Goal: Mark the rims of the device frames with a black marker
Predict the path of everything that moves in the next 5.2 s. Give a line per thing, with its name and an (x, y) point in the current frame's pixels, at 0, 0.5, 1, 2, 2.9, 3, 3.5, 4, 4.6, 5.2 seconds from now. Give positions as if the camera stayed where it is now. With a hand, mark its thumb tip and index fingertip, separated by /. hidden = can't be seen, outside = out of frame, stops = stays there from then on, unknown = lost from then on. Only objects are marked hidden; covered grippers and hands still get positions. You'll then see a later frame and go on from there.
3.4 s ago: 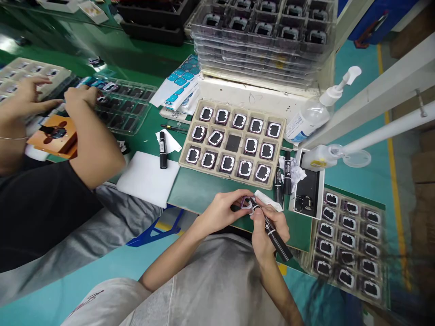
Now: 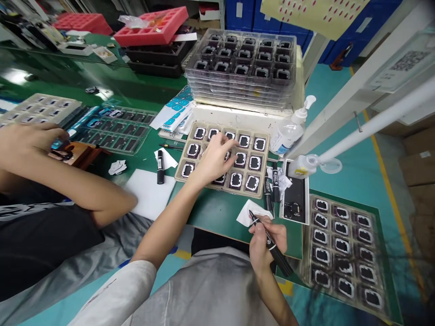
black marker: (271, 244) (271, 244) (268, 243) (263, 241) (259, 241) (259, 241) (260, 241) (265, 245) (272, 246) (271, 244)
square device frame: (240, 159) (241, 158) (229, 199) (241, 215) (241, 214) (241, 214) (240, 214) (241, 213) (240, 159) (240, 159)
left hand: (234, 156)/(240, 146) (239, 164)/(244, 153) (235, 209)/(235, 191) (243, 219)/(248, 207) (243, 219)/(247, 208) (243, 219)/(246, 207) (241, 219)/(245, 206) (247, 225)/(245, 205) (245, 164)/(247, 151) (250, 165)/(257, 159)

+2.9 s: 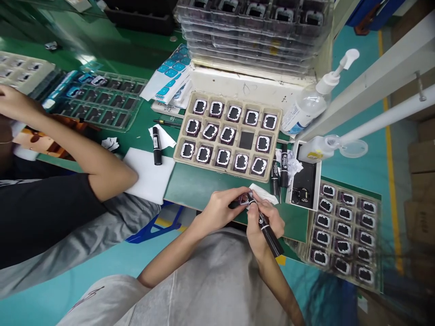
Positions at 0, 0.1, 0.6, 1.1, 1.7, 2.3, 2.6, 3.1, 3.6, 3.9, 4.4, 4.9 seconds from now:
black marker: (265, 226) (265, 226) (266, 226) (272, 231) (279, 231) (277, 230) (278, 230) (280, 232) (270, 224) (269, 223) (270, 222) (267, 224)
square device frame: (245, 198) (245, 198) (244, 198) (246, 198) (247, 139) stops
square device frame: (263, 143) (263, 143) (263, 143) (263, 143) (263, 143) (263, 143) (265, 141) (231, 178) (245, 198) stops
left hand: (248, 204)/(253, 192) (248, 203)/(252, 192) (246, 204)/(250, 190) (253, 210)/(250, 190) (252, 145)/(255, 130) (258, 147)/(266, 140) (261, 148)/(265, 139) (241, 193)/(236, 166) (250, 204)/(253, 190) stops
right hand: (250, 206)/(252, 206) (250, 206)/(252, 206) (250, 206)/(252, 207) (256, 212)/(262, 212) (265, 212)/(271, 216) (265, 212)/(270, 216) (266, 212)/(271, 216) (269, 213)/(273, 217) (254, 207)/(259, 210) (253, 205)/(258, 208) (254, 204)/(258, 206) (251, 205)/(255, 204)

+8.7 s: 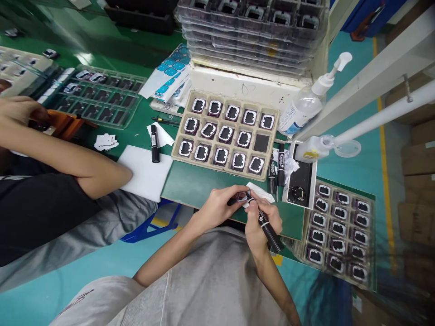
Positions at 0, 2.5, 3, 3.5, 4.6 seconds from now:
square device frame: (243, 197) (260, 140) stops
square device frame: (198, 105) (197, 100) (201, 129) (241, 196) (241, 196)
left hand: (245, 200)/(250, 191) (203, 105)/(195, 103) (217, 130)/(209, 118) (244, 201)/(248, 188) (244, 200)/(248, 189)

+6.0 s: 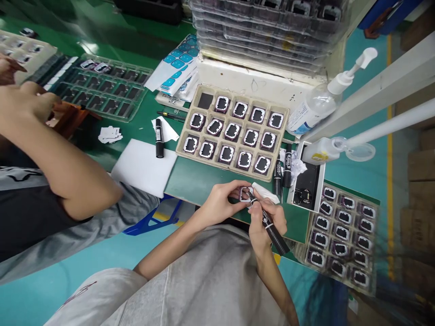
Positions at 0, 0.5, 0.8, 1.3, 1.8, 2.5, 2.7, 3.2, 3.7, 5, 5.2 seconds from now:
black marker: (268, 225) (267, 224) (267, 223) (269, 224) (278, 229) (279, 229) (279, 230) (279, 229) (275, 227) (271, 224) (270, 225)
square device frame: (245, 194) (245, 195) (245, 196) (246, 195) (213, 123) (209, 110) (208, 108) (205, 100) stops
square device frame: (222, 104) (222, 104) (222, 104) (222, 104) (222, 104) (222, 104) (223, 102) (222, 131) (247, 192) stops
left hand: (249, 203)/(252, 186) (248, 202)/(252, 187) (247, 201)/(252, 187) (250, 204)/(251, 186) (219, 132)/(211, 105) (226, 111)/(222, 97) (226, 112)/(222, 99) (230, 148)/(229, 124) (252, 204)/(255, 182) (252, 204)/(251, 193) (251, 203)/(251, 193)
right hand: (255, 203)/(256, 204) (252, 203)/(255, 201) (252, 201)/(255, 202) (253, 207)/(259, 205) (265, 211)/(260, 216) (269, 209)/(263, 214) (269, 209)/(265, 214) (268, 210)/(263, 215) (260, 209)/(262, 211) (255, 206)/(261, 207) (255, 207)/(261, 208)

